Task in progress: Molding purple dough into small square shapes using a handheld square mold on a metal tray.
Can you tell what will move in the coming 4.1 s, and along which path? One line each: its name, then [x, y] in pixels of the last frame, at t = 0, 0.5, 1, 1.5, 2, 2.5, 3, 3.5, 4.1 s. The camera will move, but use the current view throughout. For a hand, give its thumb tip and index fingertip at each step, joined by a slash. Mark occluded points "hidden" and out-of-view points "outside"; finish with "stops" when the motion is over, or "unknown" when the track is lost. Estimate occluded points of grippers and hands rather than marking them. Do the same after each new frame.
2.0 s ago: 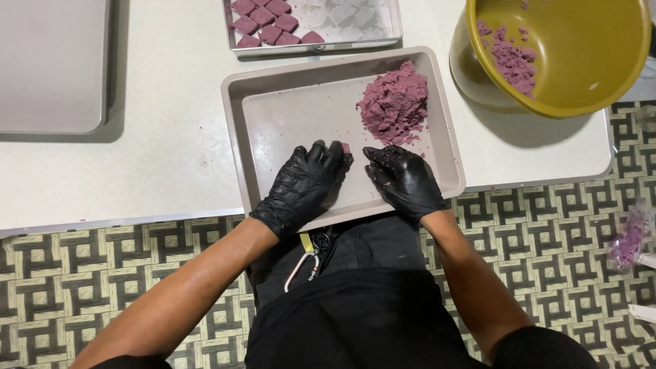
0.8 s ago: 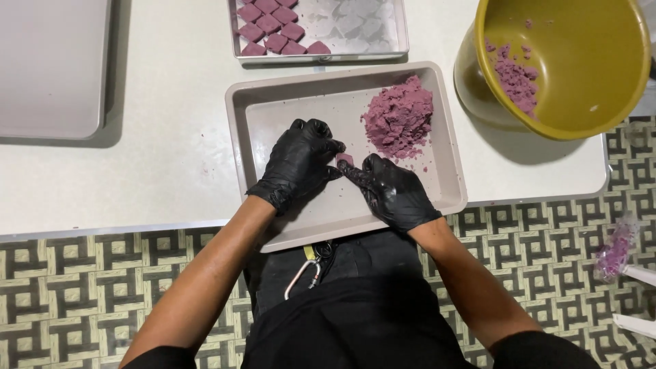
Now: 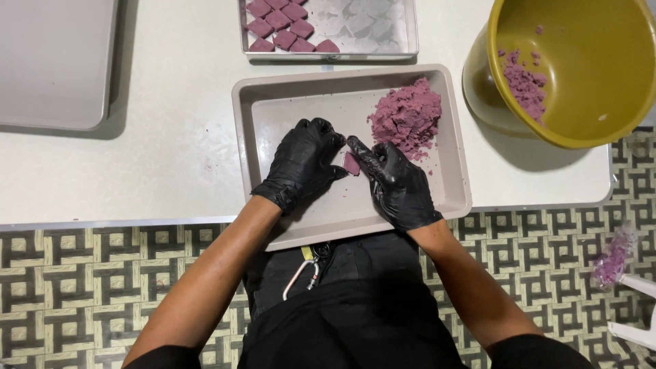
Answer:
metal diamond-shaped mold: [351, 164] [350, 164] [353, 167] [356, 169] [355, 165] [355, 164] [355, 163] [354, 166] [330, 126]
left hand: [344, 174]/[341, 144] [345, 175]/[342, 148] [355, 187]/[347, 153] [358, 185]/[353, 158] [358, 182]/[352, 155] [359, 182]/[353, 162] [358, 184]/[352, 162] [360, 185]/[352, 162] [346, 135]/[328, 119]
right hand: [376, 171]/[370, 159] [370, 174]/[363, 163] [372, 168]/[363, 163] [372, 171]/[366, 168] [372, 170]/[367, 160] [371, 176]/[366, 174] [371, 180]/[365, 174] [370, 178]/[364, 173] [368, 165]/[367, 153]

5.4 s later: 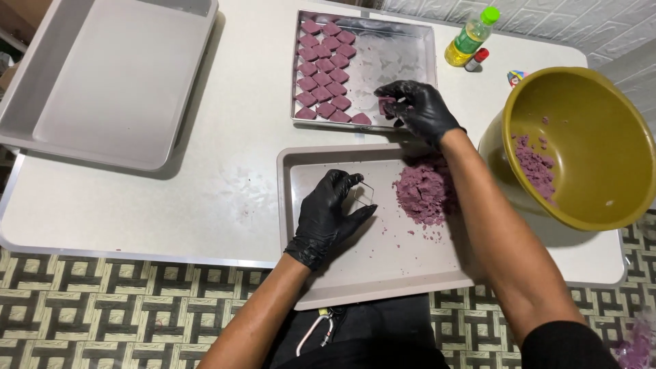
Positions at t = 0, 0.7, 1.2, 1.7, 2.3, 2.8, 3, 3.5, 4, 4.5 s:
metal diamond-shaped mold: [362, 194] [361, 194] [362, 196] [363, 199] [366, 207] stops
small purple dough piece: [386, 107] [354, 104] [355, 107] stops
shallow beige plastic tray: [381, 220] [381, 220] [381, 220] [381, 220] [381, 220] [381, 220] [381, 220] [382, 224] [385, 234] [382, 230]
left hand: [371, 210]/[361, 176] [369, 210]/[359, 177] [370, 212]/[360, 179] [373, 218]/[362, 186] [369, 224]/[361, 193] [367, 225]/[362, 196] stops
right hand: [383, 104]/[379, 92] [353, 107]/[352, 100] [358, 105]/[355, 98] [397, 103]/[396, 96] [434, 221]/[439, 207] [412, 212]/[426, 201] [413, 209]/[422, 201] [419, 229]/[421, 219] [439, 237]/[449, 235] [424, 236]/[434, 233]

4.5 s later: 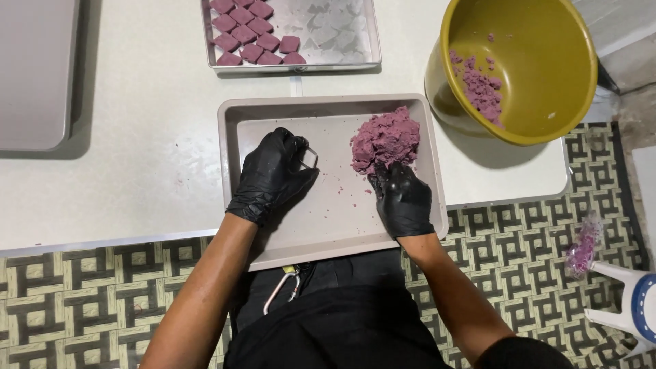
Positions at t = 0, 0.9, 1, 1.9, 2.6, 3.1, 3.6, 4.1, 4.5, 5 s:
right hand: [375, 177]/[384, 173] [386, 186]/[390, 183] [388, 186]/[390, 181] [389, 191]/[393, 175] [382, 195]/[381, 181] [370, 187]/[369, 177] [384, 188]/[385, 183] [392, 206]/[391, 189] [388, 197]/[388, 186] [398, 213]/[390, 190]

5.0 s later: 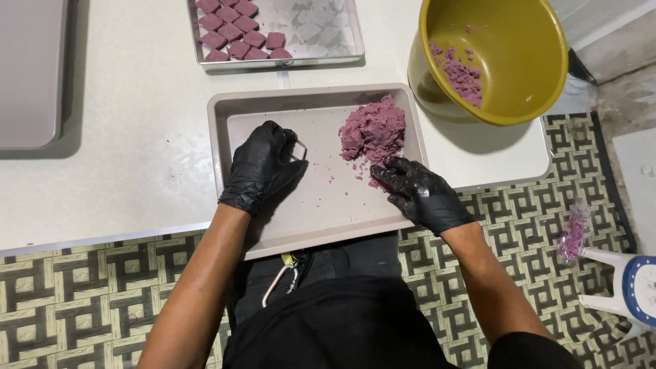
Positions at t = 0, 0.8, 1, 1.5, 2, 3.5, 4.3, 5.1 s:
metal diamond-shaped mold: [298, 151] [299, 150] [300, 150] [298, 151] [298, 150] [313, 172] [318, 173] [319, 171]
small purple dough piece: hidden hidden hidden [364, 170] [378, 171] [318, 167] stops
left hand: [300, 167]/[293, 140] [302, 167]/[293, 139] [301, 167]/[293, 139] [298, 169]/[292, 142] [301, 169]/[293, 142] [319, 186]/[305, 167] [326, 188]/[310, 164] [324, 182]/[318, 168]
right hand: [388, 197]/[379, 175] [360, 184]/[357, 172] [356, 181]/[357, 172] [354, 179]/[354, 164] [379, 175]/[376, 170] [316, 173]/[314, 161] [324, 175]/[320, 164] [338, 192]/[336, 179]

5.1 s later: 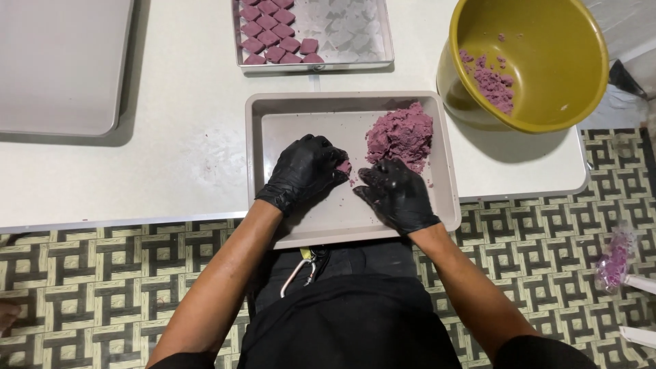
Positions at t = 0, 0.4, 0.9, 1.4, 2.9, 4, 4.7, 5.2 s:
left hand: [347, 179]/[342, 165] [344, 176]/[341, 151] [336, 200]/[335, 168] [339, 200]/[339, 164] [331, 203]/[338, 164] [339, 216]/[337, 175] [332, 203]/[333, 173] [331, 206]/[332, 174]
right hand: [361, 189]/[359, 176] [367, 173]/[371, 169] [343, 181]/[343, 164] [351, 172]/[348, 170] [355, 182]/[355, 171] [349, 182]/[343, 170] [335, 169]/[340, 157] [339, 177]/[339, 162]

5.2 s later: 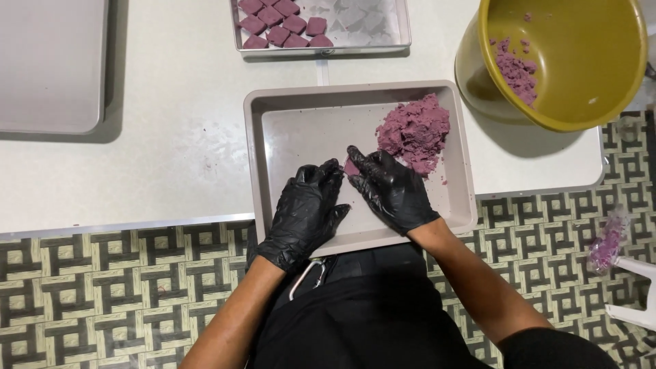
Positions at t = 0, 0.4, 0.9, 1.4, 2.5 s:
left hand: [344, 207]/[344, 172] [344, 207]/[344, 171] [342, 206]/[344, 169] [347, 167]/[350, 150] [347, 173]/[351, 150]
right hand: [354, 178]/[354, 161] [361, 178]/[361, 157] [360, 193]/[368, 170] [353, 185]/[368, 168] [368, 174]/[373, 164]

